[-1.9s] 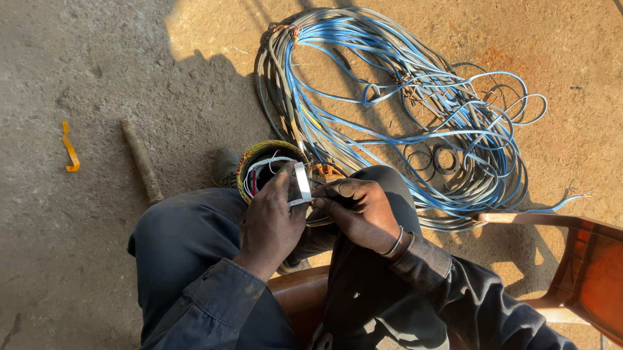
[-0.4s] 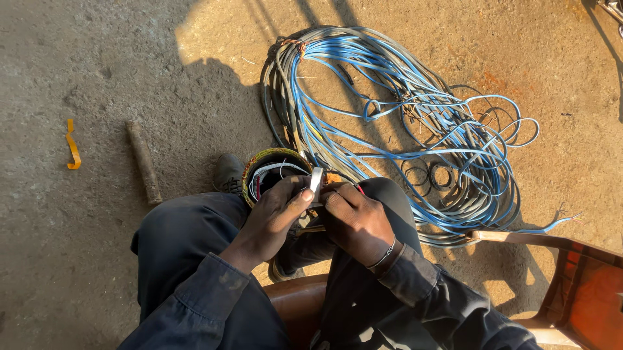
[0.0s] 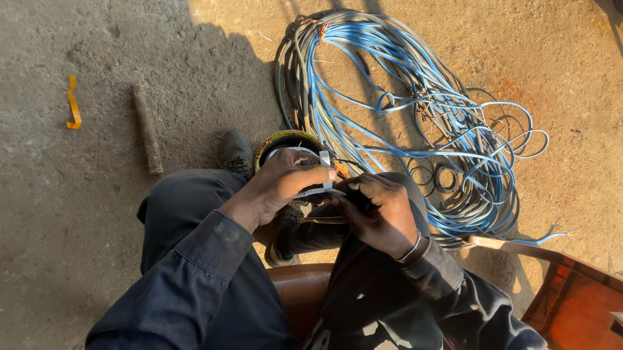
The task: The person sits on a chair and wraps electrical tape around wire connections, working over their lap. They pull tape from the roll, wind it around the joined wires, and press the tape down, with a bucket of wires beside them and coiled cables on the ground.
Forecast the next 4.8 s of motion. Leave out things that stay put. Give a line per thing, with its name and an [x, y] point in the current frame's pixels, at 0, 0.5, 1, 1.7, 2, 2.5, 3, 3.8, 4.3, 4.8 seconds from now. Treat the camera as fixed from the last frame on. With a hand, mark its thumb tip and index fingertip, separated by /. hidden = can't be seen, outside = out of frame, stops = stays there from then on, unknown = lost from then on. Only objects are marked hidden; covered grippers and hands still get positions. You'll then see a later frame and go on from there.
roll of white electrical tape: [325, 167] [334, 210] [328, 178] [318, 174] [320, 164] [329, 197] [328, 169] [326, 173] [334, 203] [329, 169]
bunch of spliced red, yellow and black lead wires: [331, 192] [345, 192] [336, 195] [329, 194] [338, 191] [337, 190] [339, 193] [337, 194] [342, 189] [340, 189]
left hand: [334, 177]/[334, 183] [341, 235]/[328, 209] [335, 194]/[328, 173] [326, 193]/[313, 163] [334, 184]/[325, 176] [335, 207]/[319, 187] [337, 186]/[331, 168] [334, 194]/[329, 166] [341, 220]/[334, 200] [332, 189]/[325, 151]
right hand: [340, 201]/[341, 189] [345, 197]/[342, 193] [339, 202]/[338, 194] [336, 200]/[331, 193] [343, 196]/[339, 184] [341, 197]/[335, 193] [343, 196]/[338, 189] [341, 195]/[335, 192] [346, 191]/[342, 189] [345, 190]/[339, 185]

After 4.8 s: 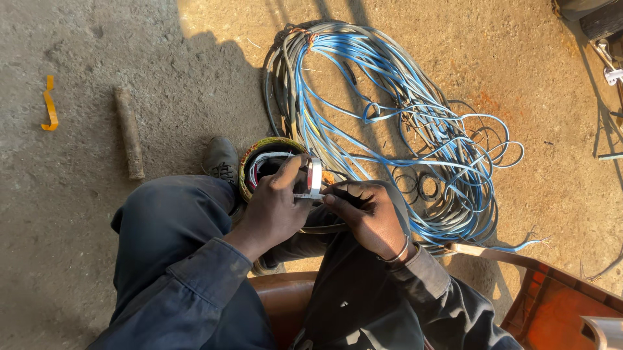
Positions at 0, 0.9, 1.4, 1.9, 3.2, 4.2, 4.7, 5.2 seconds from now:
roll of white electrical tape: [313, 177] [310, 176] [308, 179] [308, 181] [309, 175] [309, 178] [304, 195] [302, 175]
bunch of spliced red, yellow and black lead wires: [324, 197] [322, 196] [327, 188] [322, 198] [318, 194] [325, 195] [321, 193] [312, 191]
left hand: [317, 197]/[310, 160] [320, 198]/[305, 166] [323, 200]/[316, 171] [317, 199]/[302, 173] [318, 193]/[308, 163] [318, 198]/[307, 159] [322, 217]/[312, 184] [312, 188]/[298, 163]
right hand: [330, 198]/[323, 193] [326, 200]/[321, 195] [331, 193]/[326, 184] [328, 198]/[323, 197] [324, 197]/[318, 193] [336, 188]/[327, 191] [326, 196]/[324, 195] [316, 193]/[310, 192]

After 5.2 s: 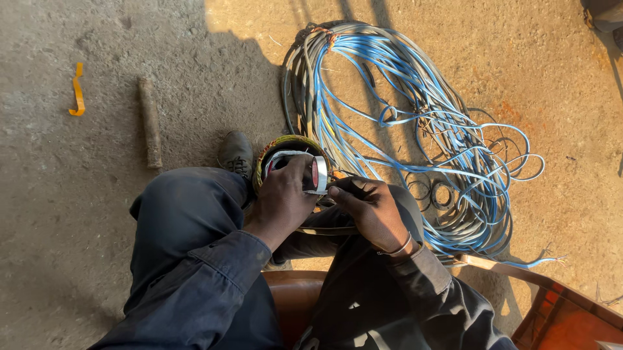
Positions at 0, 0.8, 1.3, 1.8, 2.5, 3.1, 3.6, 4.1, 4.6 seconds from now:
roll of white electrical tape: [318, 174] [328, 193] [319, 175] [312, 175] [316, 192] [305, 171] [305, 177] [299, 173] [297, 169]
bunch of spliced red, yellow and black lead wires: [328, 192] [335, 190] [335, 183] [327, 181] [324, 195] [318, 190] [323, 185] [311, 188] [318, 187]
left hand: [328, 188]/[315, 162] [334, 208]/[319, 188] [337, 189]/[323, 185] [327, 191]/[322, 176] [326, 208]/[313, 174] [319, 194]/[304, 142] [322, 207]/[318, 175] [316, 191]/[292, 169] [316, 180]/[314, 168]
right hand: [332, 193]/[326, 192] [343, 192]/[338, 192] [340, 197]/[336, 185] [332, 201]/[333, 194] [329, 196]/[327, 195] [324, 194]/[322, 192] [327, 187]/[321, 184] [316, 188]/[312, 185] [322, 190]/[318, 183]

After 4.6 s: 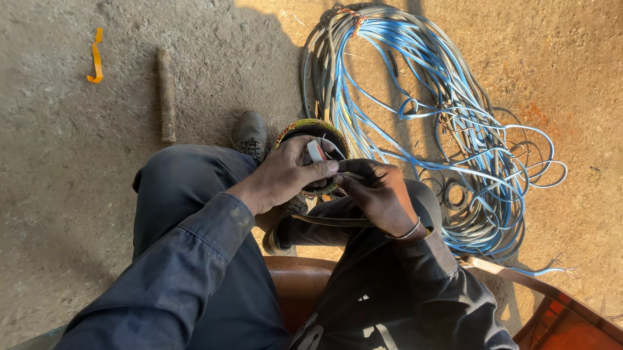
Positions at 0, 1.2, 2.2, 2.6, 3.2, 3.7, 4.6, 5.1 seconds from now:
roll of white electrical tape: [316, 154] [320, 168] [322, 156] [331, 192] [321, 149] [333, 182] [319, 158] [327, 189]
left hand: [335, 167]/[333, 155] [337, 192]/[332, 157] [338, 169]/[335, 154] [338, 195]/[328, 176] [335, 167]/[332, 147] [336, 196]/[326, 174] [333, 178]/[332, 157] [332, 196]/[327, 176]

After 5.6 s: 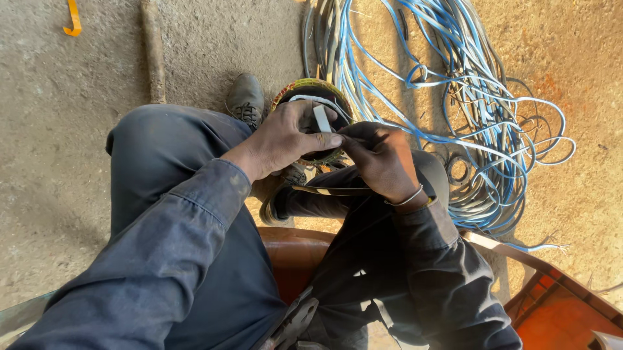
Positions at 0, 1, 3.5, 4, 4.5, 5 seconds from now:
roll of white electrical tape: [322, 121] [322, 118] hidden hidden hidden [294, 120]
bunch of spliced red, yellow and black lead wires: [340, 141] [331, 138] hidden hidden hidden [315, 141]
left hand: [335, 144]/[331, 117] [325, 137]/[321, 94] unknown

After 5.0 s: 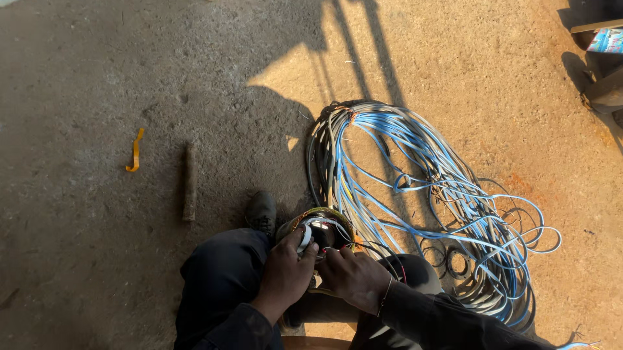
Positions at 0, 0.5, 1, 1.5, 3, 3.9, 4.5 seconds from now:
roll of white electrical tape: [305, 236] [325, 233] [327, 231] [326, 247] [331, 230] [315, 252] [317, 276]
bunch of spliced red, yellow and black lead wires: [322, 253] [339, 251] [336, 251] [359, 283] [341, 265] [342, 265] [334, 281]
left hand: [313, 245]/[308, 239] [324, 246]/[324, 230] [325, 247]/[328, 233] [326, 265]/[333, 241] [333, 243]/[335, 231] [316, 270]/[325, 257] [305, 277]/[312, 265]
right hand: [329, 283]/[325, 264] [344, 242]/[346, 269] [338, 251]/[335, 245] [398, 300]/[380, 298] [331, 289]/[351, 257] [346, 267]/[345, 255] [330, 279]/[320, 272]

